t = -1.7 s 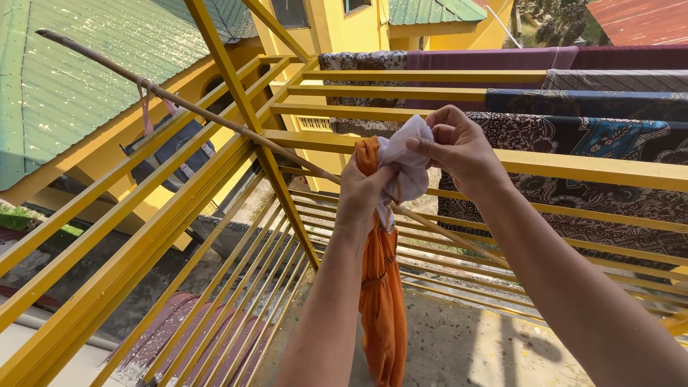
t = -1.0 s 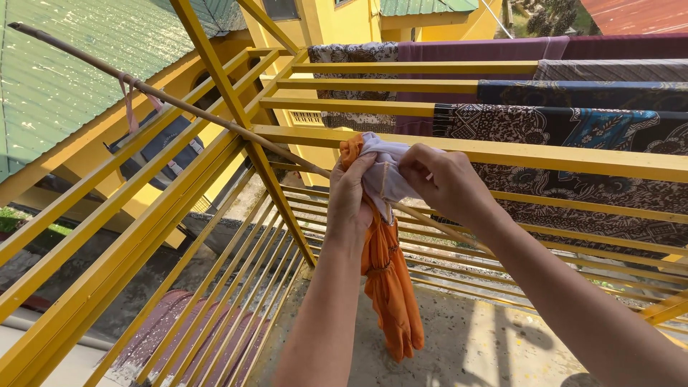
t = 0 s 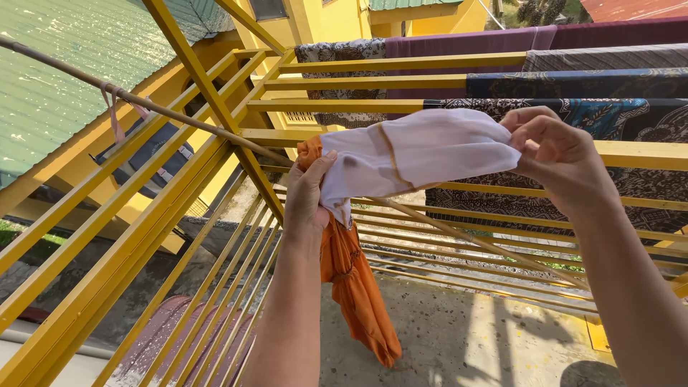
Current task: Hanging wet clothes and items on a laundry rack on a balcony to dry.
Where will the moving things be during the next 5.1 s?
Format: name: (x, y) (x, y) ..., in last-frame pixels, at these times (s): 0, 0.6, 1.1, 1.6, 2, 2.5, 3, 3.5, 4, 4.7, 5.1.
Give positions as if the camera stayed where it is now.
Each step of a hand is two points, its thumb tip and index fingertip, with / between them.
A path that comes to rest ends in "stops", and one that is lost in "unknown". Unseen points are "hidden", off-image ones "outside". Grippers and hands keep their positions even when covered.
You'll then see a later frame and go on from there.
orange garment with white sleeves: (344, 220) (357, 226) (382, 239) (392, 244) (390, 245) (388, 246) (389, 236) (360, 232) (367, 228) (438, 216) (445, 232)
left hand: (329, 155)/(328, 151) (398, 188)/(371, 165) (409, 201)/(389, 166) (392, 168)/(379, 165) (380, 169)/(371, 166) (380, 165)/(370, 164) (378, 159)/(367, 157) (351, 157)/(356, 150) (328, 170)/(340, 157) (384, 213)/(393, 213) (435, 158)/(435, 153)
right hand: (509, 160)/(521, 151) (417, 160)/(426, 153) (435, 157)/(435, 158) (436, 180)/(417, 170) (417, 193)/(417, 187) (414, 188)/(413, 190) (443, 169)/(440, 169) (487, 190)/(490, 179) (436, 135)/(429, 122) (503, 78)/(500, 69) (491, 172)/(472, 163)

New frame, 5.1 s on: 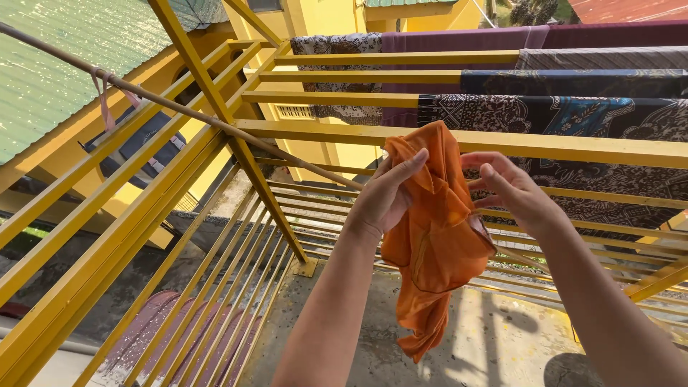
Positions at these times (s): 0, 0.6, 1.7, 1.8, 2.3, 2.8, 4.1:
orange garment with white sleeves: (435, 226) (405, 265) (417, 257) (407, 264) (419, 258) (406, 250) (398, 253)
left hand: (426, 151)/(427, 146) (398, 237)/(386, 225) (429, 205)/(428, 191) (436, 214)/(421, 190) (417, 198)/(412, 177) (385, 190)/(392, 181) (401, 202)/(386, 195)
right hand: (482, 166)/(463, 157) (439, 169)/(433, 178) (414, 222)/(417, 201) (434, 202)/(430, 181) (428, 195)/(427, 175) (401, 199)/(418, 181) (401, 203)/(395, 182)

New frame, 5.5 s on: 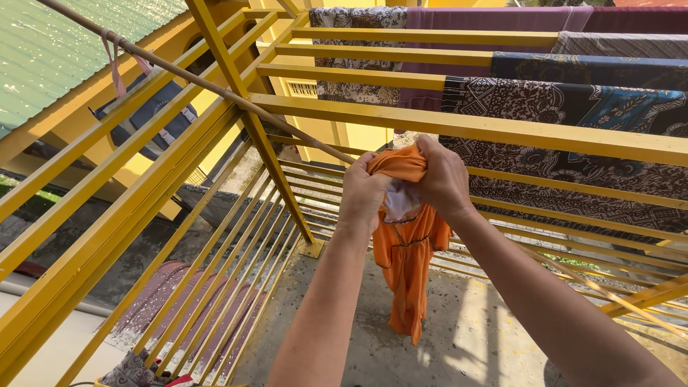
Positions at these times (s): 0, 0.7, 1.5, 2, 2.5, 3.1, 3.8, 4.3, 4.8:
orange garment with white sleeves: (409, 236) (409, 240) (384, 223) (393, 201) (387, 214) (448, 210) (433, 202) (429, 220) (392, 150)
left hand: (397, 170)/(394, 162) (411, 176)/(411, 173) (300, 153)/(303, 170) (374, 119)/(385, 113) (318, 220)/(316, 223) (338, 199)/(336, 192) (307, 163)/(308, 163) (448, 175)/(440, 166) outside

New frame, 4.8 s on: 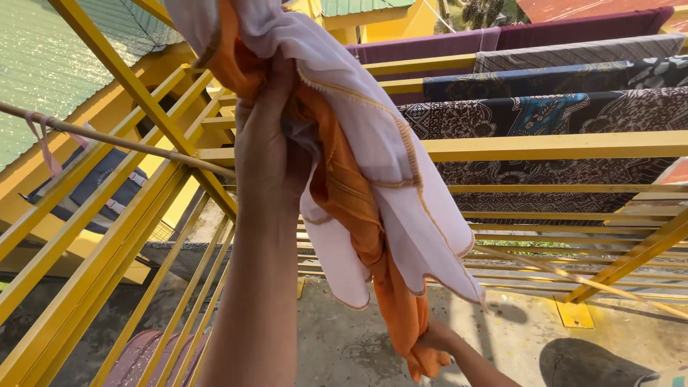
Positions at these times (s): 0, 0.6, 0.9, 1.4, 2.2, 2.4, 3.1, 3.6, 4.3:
orange garment with white sleeves: (349, 188) (337, 188) (364, 66) (378, 19) (392, 77) (404, 94) (391, 83) (398, 112) (388, 127)
left hand: (283, 70)/(281, 57) (281, 121)/(286, 112) outside outside (407, 36)/(402, 36) (378, 84)/(380, 66) (306, 47)/(308, 48) (385, 108)/(389, 93) (348, 103)/(342, 117)
right hand: (450, 295)/(454, 255) (447, 215)/(438, 204) (442, 50)/(441, 35) (419, 8)/outside (408, 63)/(413, 57) (445, 62)/(447, 63) outside (437, 80)/(431, 60) (442, 114)/(450, 123)

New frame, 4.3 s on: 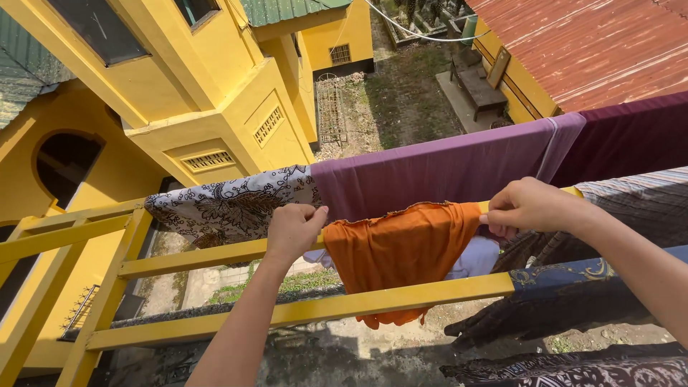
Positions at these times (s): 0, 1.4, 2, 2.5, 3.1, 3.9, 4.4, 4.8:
orange garment with white sleeves: (400, 249) (382, 236) (404, 249) (409, 249) (420, 239) (403, 220) (423, 198) (437, 208)
left hand: (321, 211)/(316, 234) (257, 208)/(258, 228) (268, 218)/(254, 215) (273, 252)/(264, 256) (271, 240)/(280, 239) (279, 194)/(284, 180) (462, 247)/(423, 229) (422, 103)/(424, 104)
right hand: (487, 220)/(501, 233) (538, 170)/(547, 175) (545, 182)/(550, 166) (549, 218)/(557, 207) (561, 180)/(549, 190) (513, 202)/(499, 166) (462, 129)/(461, 111) (528, 132)/(517, 149)

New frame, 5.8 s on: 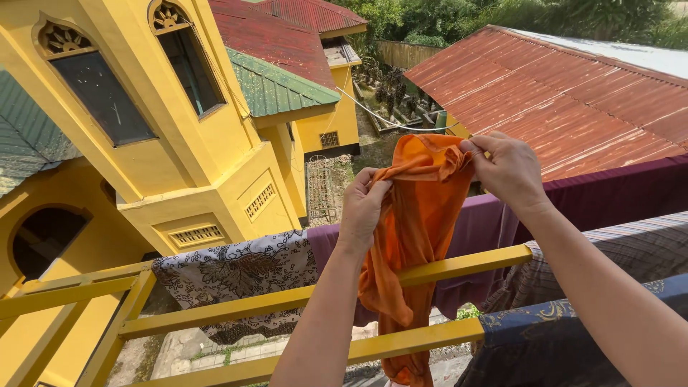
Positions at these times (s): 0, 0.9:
left hand: (388, 179)/(389, 173) (394, 163)/(387, 170)
right hand: (464, 141)/(469, 153) (480, 109)/(474, 112)

